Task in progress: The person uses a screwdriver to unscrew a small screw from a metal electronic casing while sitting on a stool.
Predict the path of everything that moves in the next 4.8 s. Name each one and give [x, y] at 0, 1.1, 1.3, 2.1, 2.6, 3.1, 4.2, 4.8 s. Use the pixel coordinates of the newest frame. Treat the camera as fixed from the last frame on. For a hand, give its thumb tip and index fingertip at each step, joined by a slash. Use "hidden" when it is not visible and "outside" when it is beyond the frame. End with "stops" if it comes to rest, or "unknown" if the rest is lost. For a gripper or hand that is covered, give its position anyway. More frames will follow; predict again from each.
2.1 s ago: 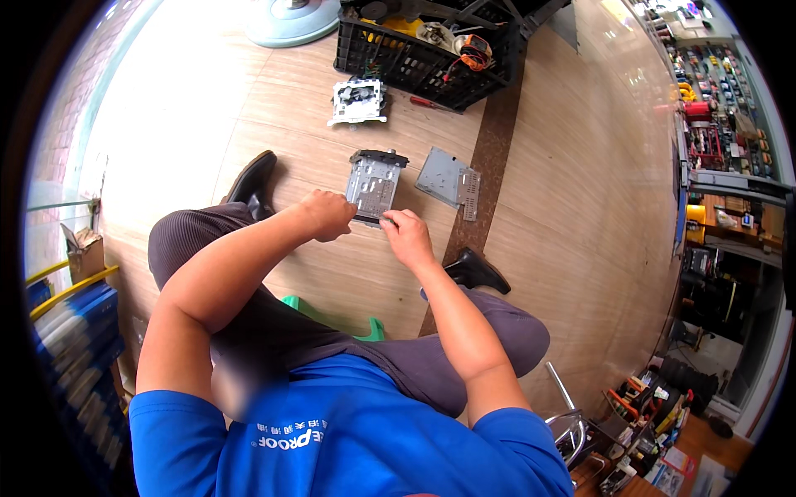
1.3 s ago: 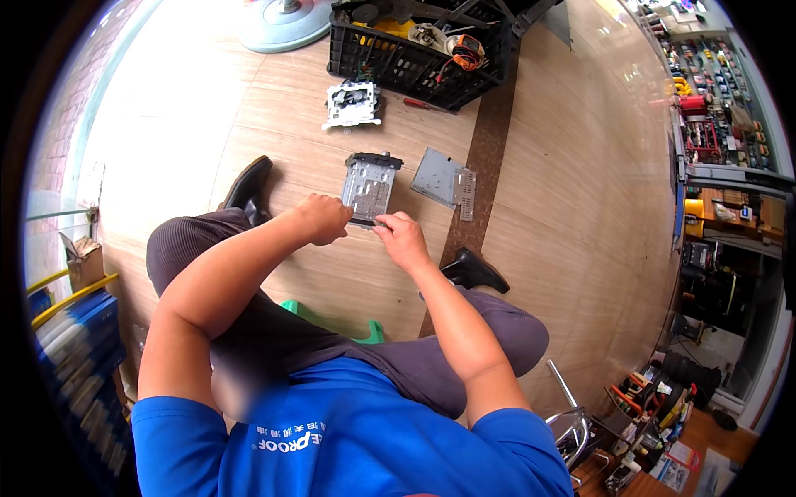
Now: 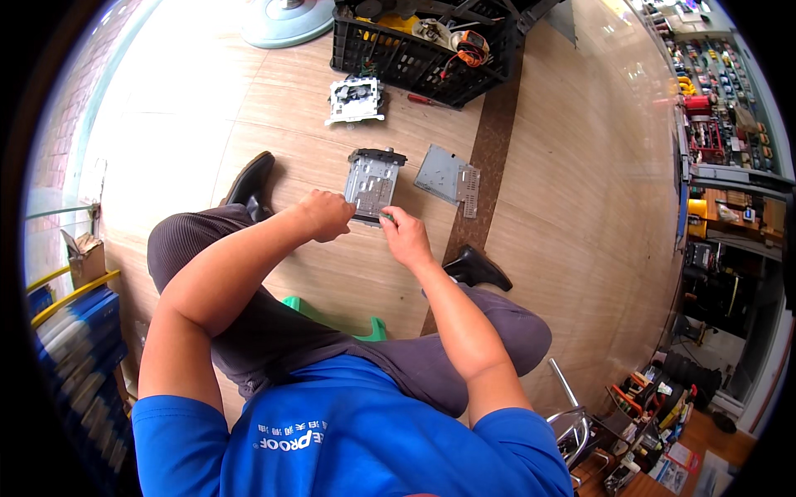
green-handled screwdriver: [382, 216] [407, 199] [410, 199] [422, 201] [421, 191] [412, 189] [417, 185] [419, 186]
left hand: [345, 232]/[344, 213] [368, 197]/[371, 185] [371, 187]/[370, 184] [376, 196]/[369, 194] [372, 190]/[370, 187] [370, 192]/[364, 189] [370, 188]/[363, 185] [365, 186]/[363, 184]
right hand: [383, 220]/[385, 211] [417, 205]/[414, 197] [421, 200]/[418, 192] [430, 208]/[432, 195] [429, 198]/[431, 186] [419, 196]/[422, 185] [423, 191]/[426, 182] [425, 192]/[428, 183]

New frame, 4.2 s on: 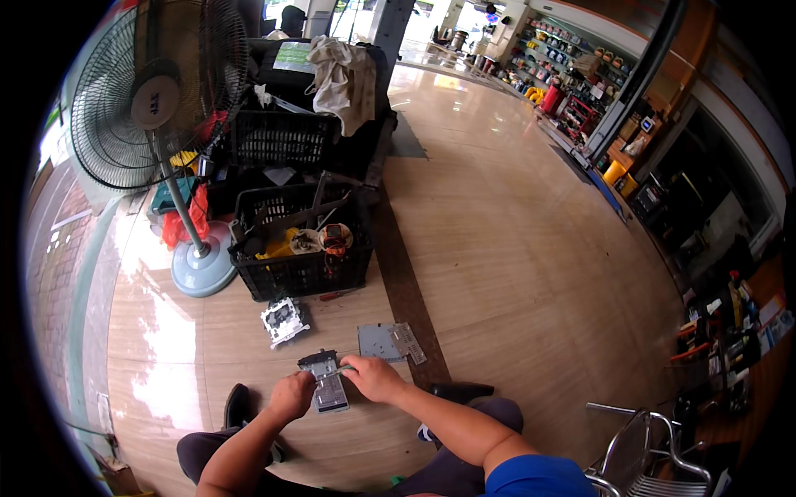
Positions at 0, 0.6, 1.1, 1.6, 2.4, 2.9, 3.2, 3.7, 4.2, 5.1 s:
green-handled screwdriver: [340, 369] [340, 369] [341, 368] [351, 366] [354, 359] [351, 360] [352, 357] [354, 355] [357, 363] [355, 354]
left hand: [315, 385]/[310, 385] [312, 385]/[310, 384] [314, 387]/[314, 384] [321, 382]/[321, 380] [320, 378]/[320, 377] [319, 375]/[319, 373] [316, 368]/[314, 367] [315, 364]/[317, 369] [319, 371]/[317, 373] [322, 367]/[320, 367]
right hand: [345, 371]/[345, 364] [346, 371]/[346, 364] [346, 370]/[345, 362] [354, 366]/[353, 358] [361, 358]/[358, 354] [360, 358]/[358, 355] [362, 356]/[360, 353] [362, 355]/[361, 352] [361, 362]/[361, 356] [361, 353]/[360, 350]

